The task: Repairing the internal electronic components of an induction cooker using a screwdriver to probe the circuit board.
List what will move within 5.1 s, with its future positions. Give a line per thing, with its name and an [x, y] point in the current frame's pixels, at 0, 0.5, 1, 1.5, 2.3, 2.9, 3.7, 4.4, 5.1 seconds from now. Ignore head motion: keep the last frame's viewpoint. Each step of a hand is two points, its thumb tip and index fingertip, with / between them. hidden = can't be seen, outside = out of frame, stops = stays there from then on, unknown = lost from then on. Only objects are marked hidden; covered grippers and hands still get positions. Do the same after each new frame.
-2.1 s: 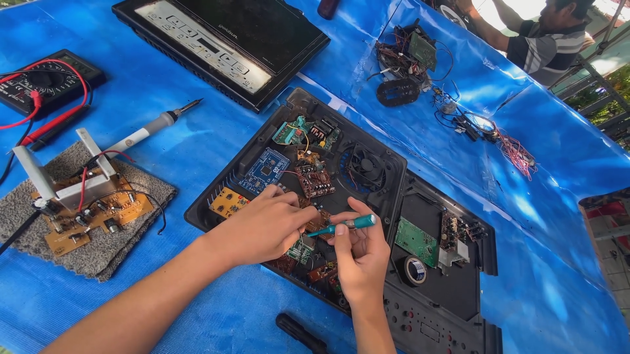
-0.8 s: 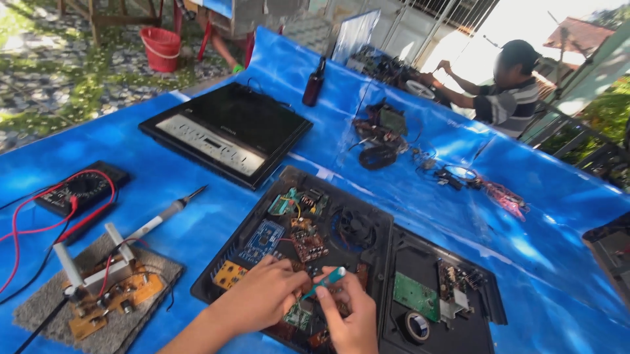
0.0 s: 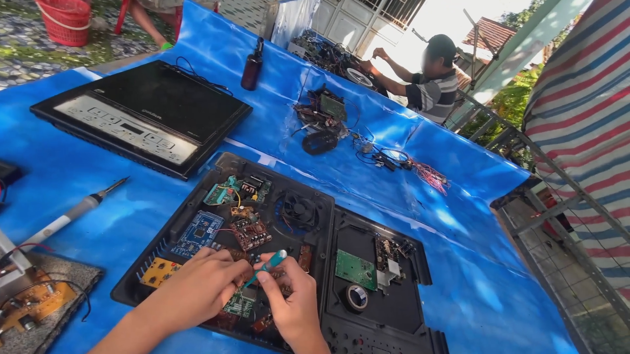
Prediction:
right hand: [261, 272]/[260, 255] [257, 272]/[259, 264] [262, 272]/[281, 239] [273, 271]/[285, 244] [268, 271]/[268, 255] [275, 268]/[281, 249] [272, 270]/[278, 248] [268, 272]/[276, 249] [273, 274]/[275, 249]

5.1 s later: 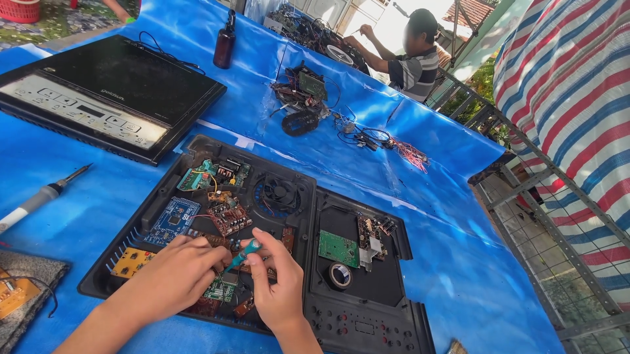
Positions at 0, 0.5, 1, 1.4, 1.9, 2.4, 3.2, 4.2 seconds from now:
right hand: [253, 258]/[254, 233] [246, 260]/[261, 237] [252, 258]/[261, 231] [250, 260]/[261, 232] [243, 262]/[256, 236] [236, 266]/[253, 243] [229, 269]/[240, 262] [239, 271]/[242, 256]

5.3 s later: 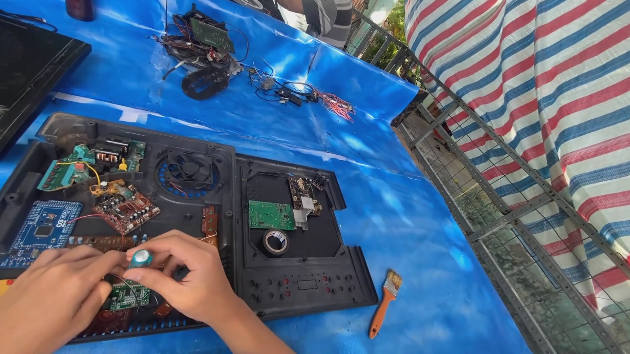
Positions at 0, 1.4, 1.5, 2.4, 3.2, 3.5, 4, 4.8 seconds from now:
left hand: [105, 280]/[122, 264] [95, 280]/[118, 275] [96, 281]/[122, 273] [96, 281]/[122, 270] [96, 279]/[118, 277] [96, 278]/[119, 275] [96, 279]/[116, 279] [94, 280]/[122, 267]
right hand: [130, 273]/[129, 252] [137, 261]/[139, 241] [141, 258]/[142, 241] stops

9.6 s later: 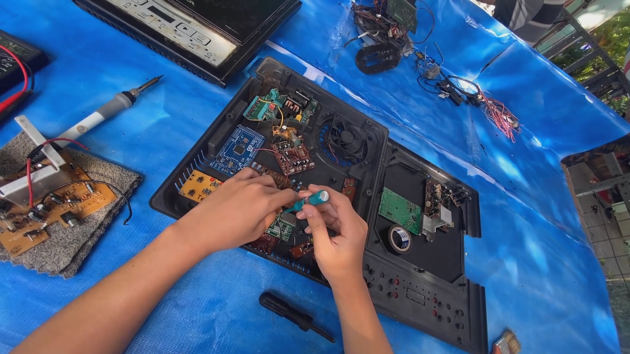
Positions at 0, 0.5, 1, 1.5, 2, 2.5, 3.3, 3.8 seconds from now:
left hand: [269, 205]/[288, 205] [271, 205]/[294, 199] [272, 204]/[291, 202] [271, 205]/[294, 200] [271, 204]/[293, 200] [271, 205]/[293, 199] [270, 204]/[292, 199] [271, 205]/[295, 195]

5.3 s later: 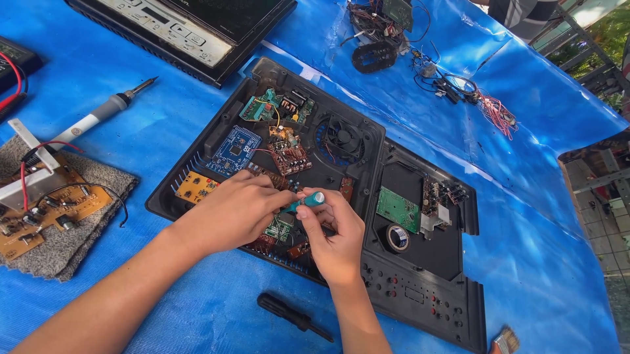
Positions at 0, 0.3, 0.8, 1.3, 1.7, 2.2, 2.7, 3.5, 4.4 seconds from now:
small teal screwdriver: [303, 203] [303, 203] [303, 202] [321, 198] [319, 199] [335, 191] [325, 193] [322, 195] [330, 195]
left hand: [267, 205]/[288, 204] [267, 206]/[287, 205] [265, 206]/[288, 202] [267, 204]/[290, 198] [265, 207]/[290, 198] [267, 204]/[291, 188] stops
right hand: [301, 206]/[305, 190] [301, 206]/[306, 191] [301, 205]/[305, 200] [323, 200]/[329, 186] [318, 199]/[332, 187] [344, 191]/[352, 185] [330, 193]/[340, 186] [321, 194]/[328, 186] [332, 192]/[339, 186]

